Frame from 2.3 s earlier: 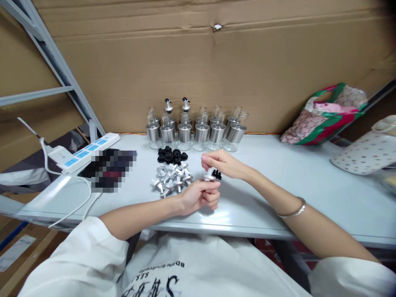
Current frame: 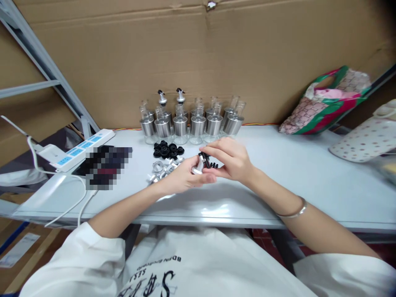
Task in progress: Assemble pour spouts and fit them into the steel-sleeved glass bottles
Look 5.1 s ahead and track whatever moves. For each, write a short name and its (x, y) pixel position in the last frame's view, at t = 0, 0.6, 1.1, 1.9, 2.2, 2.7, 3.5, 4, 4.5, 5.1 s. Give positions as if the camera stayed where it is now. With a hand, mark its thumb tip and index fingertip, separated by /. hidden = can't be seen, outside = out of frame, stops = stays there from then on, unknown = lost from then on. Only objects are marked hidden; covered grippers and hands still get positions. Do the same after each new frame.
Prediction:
silver pour spout: (199, 166) (203, 172) (203, 172) (190, 152) (194, 152) (198, 154) (196, 155) (197, 158) (199, 157) (199, 152)
black spout lever: (204, 157) (203, 156) (221, 134) (216, 150) hidden hidden hidden hidden hidden hidden
small black spout cap: hidden hidden hidden (185, 142) (189, 143) (202, 144) (202, 146) (207, 152) (209, 151) (211, 149)
left hand: (220, 177)/(204, 173) (218, 183)/(205, 177) (220, 185)/(208, 174) (205, 158)/(195, 154) (201, 160)/(194, 155) (203, 158)/(202, 158) (201, 158)/(200, 157) (200, 163)/(200, 163) (200, 165)/(202, 160) (196, 140)/(204, 161)
right hand: (203, 171)/(198, 154) (207, 172)/(201, 162) (218, 136)/(219, 141) (223, 150)/(212, 149) (219, 147)/(212, 146) (222, 140)/(214, 140) (215, 140)/(207, 134) (209, 153)/(200, 152) (212, 151)/(206, 157) (213, 150)/(208, 152)

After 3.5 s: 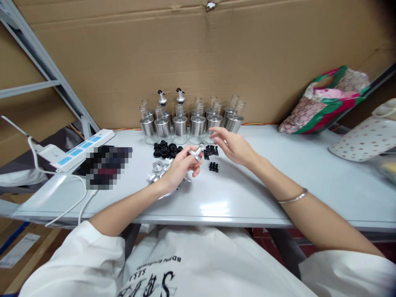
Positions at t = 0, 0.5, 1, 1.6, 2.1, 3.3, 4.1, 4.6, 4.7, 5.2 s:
small black spout cap: (202, 145) (207, 151) (209, 150) (211, 148) (209, 148) (207, 150) (215, 160) (214, 164) (214, 164) hidden
left hand: (201, 157)/(200, 156) (200, 162)/(200, 162) (200, 164)/(202, 159) (196, 140)/(204, 160) (201, 147)/(200, 158) (200, 161)/(197, 150) stops
right hand: (215, 139)/(207, 133) (209, 152)/(200, 152) (212, 151)/(206, 156) (213, 150)/(208, 151) (211, 148)/(209, 156) (205, 150)/(206, 149) (221, 160)/(214, 163) (222, 166)/(214, 168) (221, 163)/(213, 165) (220, 160)/(210, 165)

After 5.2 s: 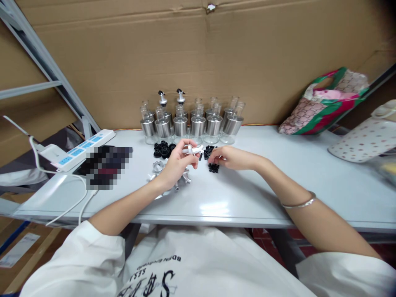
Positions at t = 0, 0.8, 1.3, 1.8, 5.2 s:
silver pour spout: (193, 150) (193, 150) (201, 153) (178, 142) hidden
left hand: (198, 160)/(195, 148) (199, 158)/(196, 149) (200, 151)/(203, 149) (185, 146)/(187, 144) unknown
right hand: (219, 161)/(209, 166) (208, 153)/(208, 146) (206, 154)/(203, 150) (210, 149)/(205, 147) (174, 101)/(179, 96)

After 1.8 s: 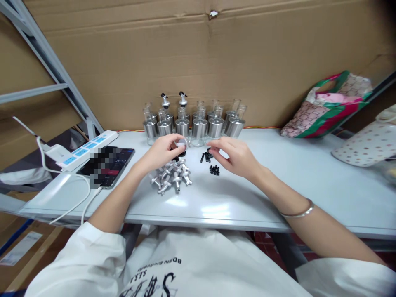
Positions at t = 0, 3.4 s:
right hand: (211, 151)/(207, 149) (177, 103)/(181, 98)

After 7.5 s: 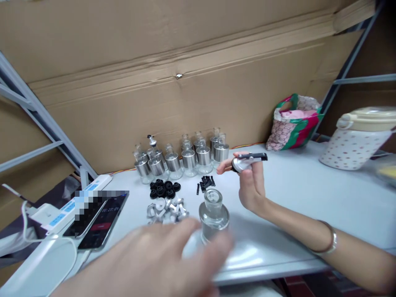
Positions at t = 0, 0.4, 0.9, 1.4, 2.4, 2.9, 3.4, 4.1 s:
silver pour spout with black stopper: (243, 164) (243, 163) (241, 159) (234, 165) (207, 183) (209, 195) (221, 182) (218, 176)
steel-sleeved glass bottle: (214, 219) (211, 220) (167, 158) (173, 156) (172, 151) stops
black spout lever: (252, 156) (252, 154) (246, 150) (239, 155) (202, 174) (200, 174) (198, 173) (201, 181)
left hand: (191, 284)/(205, 246) (215, 199)/(208, 190) (162, 141)/(161, 137) (175, 150)/(174, 145) (212, 183)/(203, 173) (208, 183)/(203, 183) (193, 163)/(189, 180) (201, 180)/(197, 186)
right hand: (247, 170)/(235, 158) (249, 169)/(236, 159) (241, 163)/(234, 160) (232, 168)/(227, 163) (210, 175)/(207, 187) (206, 189)/(206, 199) (211, 183)/(215, 188) (215, 177)/(217, 181)

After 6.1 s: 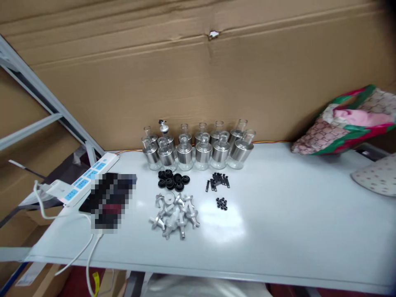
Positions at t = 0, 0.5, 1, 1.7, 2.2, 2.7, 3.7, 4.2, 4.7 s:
silver pour spout with black stopper: hidden hidden hidden (204, 223) (205, 224) (204, 215) (204, 209) (204, 206) (203, 205)
small black spout cap: hidden hidden hidden (205, 207) (210, 211) (213, 207) (216, 199) (218, 191) (224, 191)

